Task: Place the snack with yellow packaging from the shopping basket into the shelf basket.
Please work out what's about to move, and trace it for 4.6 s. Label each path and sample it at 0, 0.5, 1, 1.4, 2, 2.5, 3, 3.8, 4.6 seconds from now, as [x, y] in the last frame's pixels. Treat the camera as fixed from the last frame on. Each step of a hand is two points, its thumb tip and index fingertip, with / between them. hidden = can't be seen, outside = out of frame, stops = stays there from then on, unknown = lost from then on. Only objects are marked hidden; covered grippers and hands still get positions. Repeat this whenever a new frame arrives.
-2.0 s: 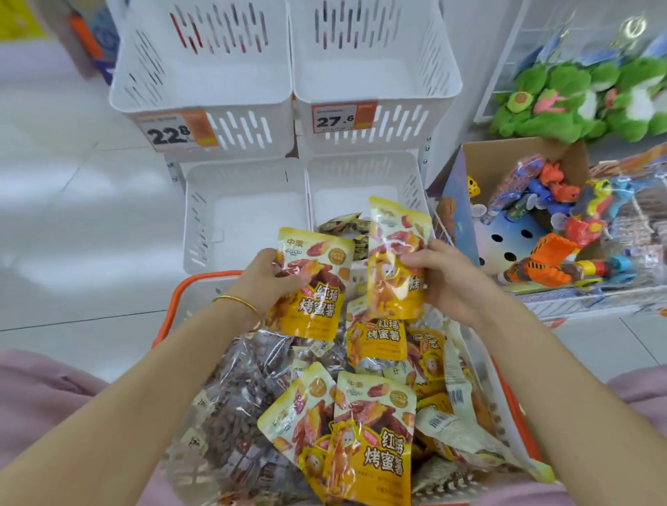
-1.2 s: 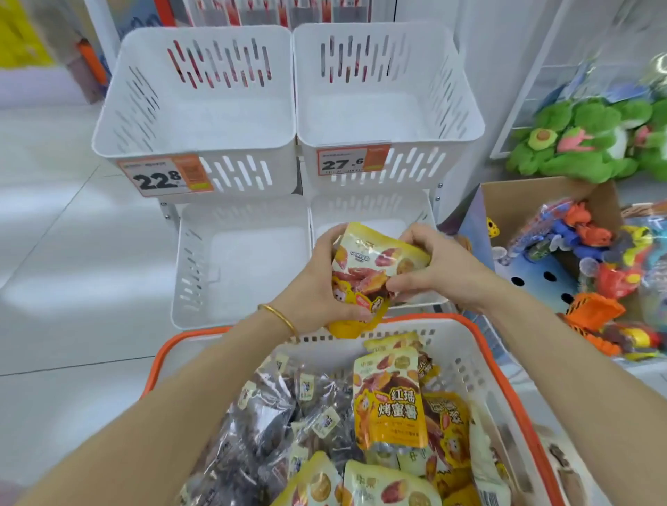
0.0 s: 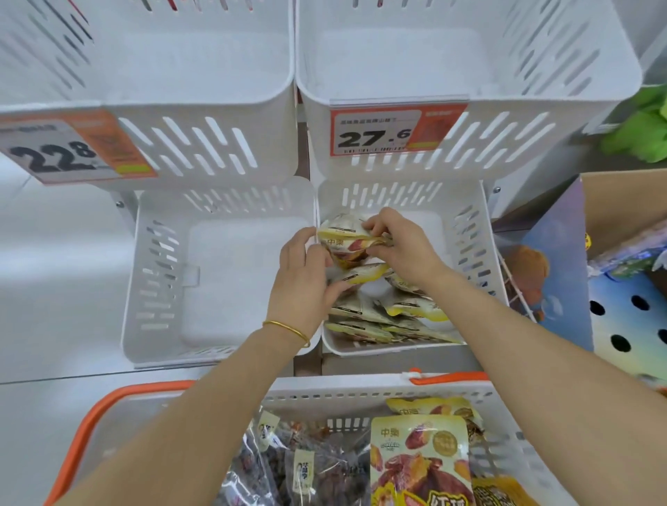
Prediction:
yellow snack pouch: [349, 251] [355, 256] [362, 263] stops
yellow snack pouch: [421, 466] [421, 466] [421, 466] [409, 454] [356, 417] [328, 405] [324, 410] [467, 252] [403, 255]
yellow snack pouch: [438, 410] [438, 410] [438, 410] [438, 410] [458, 446] [432, 438] [406, 461] [486, 223] [400, 238]
left hand: [343, 286]/[323, 267] [336, 294]/[320, 254] [352, 369]/[335, 326] outside/[377, 461] outside/[334, 436] [325, 455]/[290, 427] [365, 436]/[331, 425] [398, 254]/[382, 199] [341, 250]/[346, 254]
right hand: [371, 251]/[375, 238] [365, 268]/[354, 226] [452, 313]/[443, 273] outside/[484, 451] [493, 450]/[484, 462] [466, 427]/[476, 468] [482, 410]/[495, 469] [525, 254]/[523, 220] [432, 252]/[417, 235]

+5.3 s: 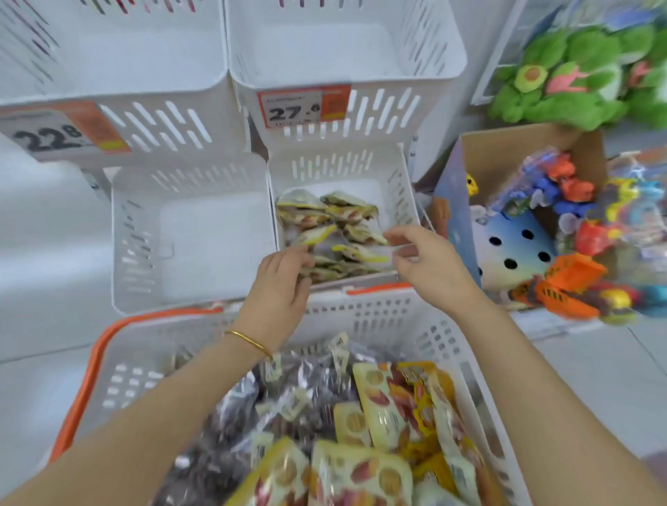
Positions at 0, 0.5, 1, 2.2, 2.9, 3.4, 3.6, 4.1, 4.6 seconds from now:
yellow snack pouch: [361, 478] [361, 478] [335, 424] [324, 383] [338, 247] [314, 247] [321, 257] [309, 173] [308, 179]
yellow snack pouch: [453, 438] [453, 438] [413, 353] [327, 305] [339, 209] [342, 203] [354, 208] [372, 170] [344, 178]
left hand: [303, 279]/[308, 268] [359, 442]/[355, 413] [321, 394]/[310, 404] [307, 359]/[295, 325] [314, 220]/[330, 196] [303, 205]/[308, 206] [310, 209]/[319, 206] [287, 184]/[299, 171] [291, 173]/[293, 169]
right hand: [392, 254]/[379, 230] [433, 417]/[446, 374] [444, 350]/[440, 320] [326, 378]/[332, 265] [351, 222]/[344, 202] [326, 232]/[335, 164] [343, 231]/[359, 220] [401, 180]/[400, 171] [364, 172]/[365, 172]

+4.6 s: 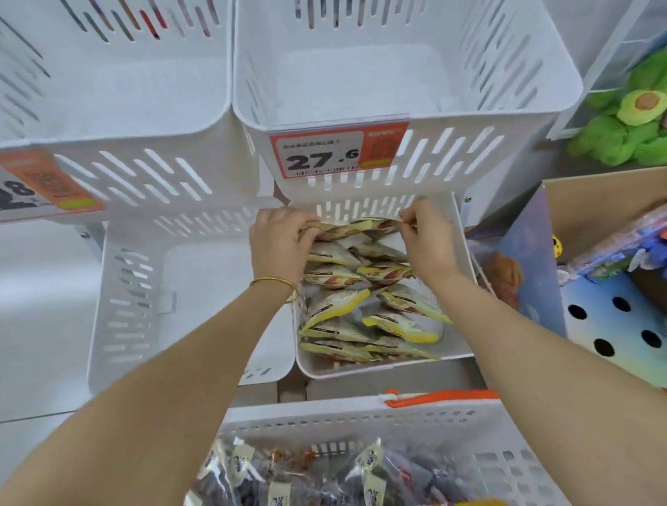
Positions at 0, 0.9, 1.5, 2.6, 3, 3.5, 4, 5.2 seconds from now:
yellow snack pouch: [379, 226] [389, 254] [389, 254] [389, 254] [389, 254] hidden hidden hidden
yellow snack pouch: outside outside outside outside outside [495, 403] [493, 268] [446, 286]
yellow snack pouch: outside outside outside outside outside [421, 384] [474, 290] [439, 302]
left hand: [314, 224]/[317, 217] [301, 402]/[320, 381] outside outside outside/[399, 502] [493, 390]/[487, 288] [411, 276]/[422, 238] [406, 301]/[402, 281]
right hand: [405, 221]/[407, 221] [463, 336]/[443, 298] outside/[420, 477] outside/[439, 464] outside [531, 398]/[550, 367] [532, 274]/[545, 274] [437, 310]/[465, 335]

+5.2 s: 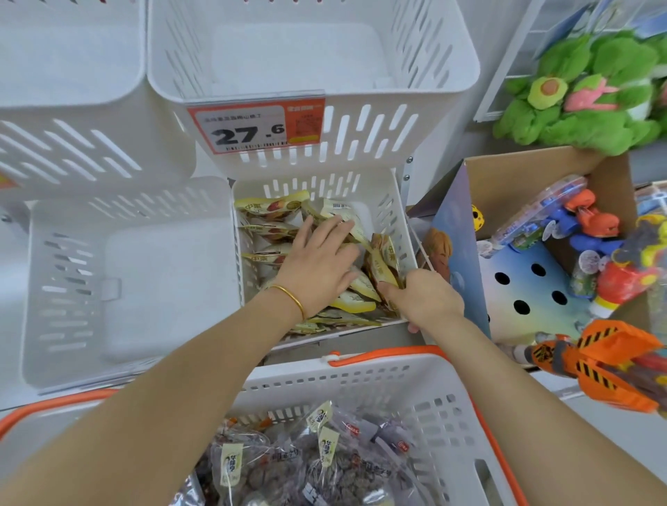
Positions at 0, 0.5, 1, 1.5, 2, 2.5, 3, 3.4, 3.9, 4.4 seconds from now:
yellow snack pouch: [379, 273] [379, 277] [386, 285] stops
yellow snack pouch: outside outside outside outside outside outside outside outside [382, 464] [399, 236]
yellow snack pouch: outside outside outside outside outside outside outside outside [402, 423] [415, 203]
left hand: [350, 274]/[346, 256] [329, 293]/[332, 281] [306, 457]/[306, 441] outside outside outside outside outside [347, 343]/[330, 333] [321, 230]/[350, 220]
right hand: [377, 281]/[402, 302] [407, 282]/[396, 239] [415, 487]/[414, 472] outside outside outside/[390, 498] outside outside [398, 468]/[429, 438] [421, 239]/[428, 193]

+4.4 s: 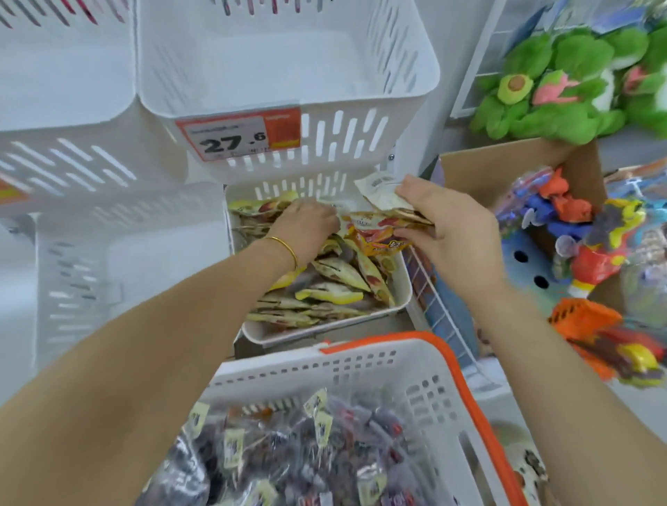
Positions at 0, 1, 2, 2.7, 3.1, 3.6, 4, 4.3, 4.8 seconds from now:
yellow snack pouch: [379, 230] [346, 229] [339, 214] [343, 210] [341, 205] [327, 193] stops
yellow snack pouch: [390, 198] [340, 216] [353, 197] [342, 193] [347, 188] [361, 204] [358, 218] [360, 227] [356, 230]
left hand: [309, 228]/[337, 217] [302, 222]/[300, 227] [310, 219]/[310, 217] [299, 225]/[294, 221] [311, 224]/[309, 208] [310, 213]/[305, 207] [319, 211]/[309, 202] [323, 217]/[316, 197] [306, 390]/[309, 367]
right hand: [399, 231]/[403, 188] [363, 225]/[353, 207] [361, 220]/[355, 185] [357, 217]/[346, 179] [348, 208]/[359, 175] [370, 216]/[374, 199] [366, 214]/[372, 200] [361, 231]/[377, 230] [394, 386]/[387, 389]

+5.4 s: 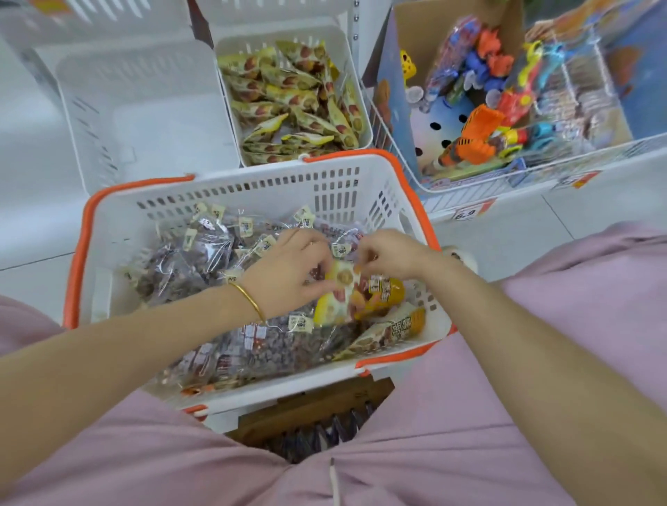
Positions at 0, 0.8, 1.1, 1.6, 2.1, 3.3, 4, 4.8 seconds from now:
yellow snack pouch: [355, 293] [354, 302] [321, 250] [315, 163] [336, 66] [342, 69] [361, 71] [364, 29]
yellow snack pouch: [384, 333] [374, 227] [367, 225] [363, 164] [371, 101] [373, 68] [334, 115] [338, 82]
left hand: [338, 285]/[324, 274] [335, 272]/[333, 276] [304, 185]/[307, 188] [296, 128]/[274, 118] [341, 55]/[341, 54] [296, 78]/[312, 77] [314, 62]/[341, 42] [326, 60]/[321, 57]
right hand: [362, 272]/[367, 271] [393, 201]/[387, 205] [362, 200]/[356, 203] [312, 153]/[335, 138] [356, 60]/[363, 54] [369, 68]/[373, 69] [387, 68]/[382, 83] [388, 45]/[388, 34]

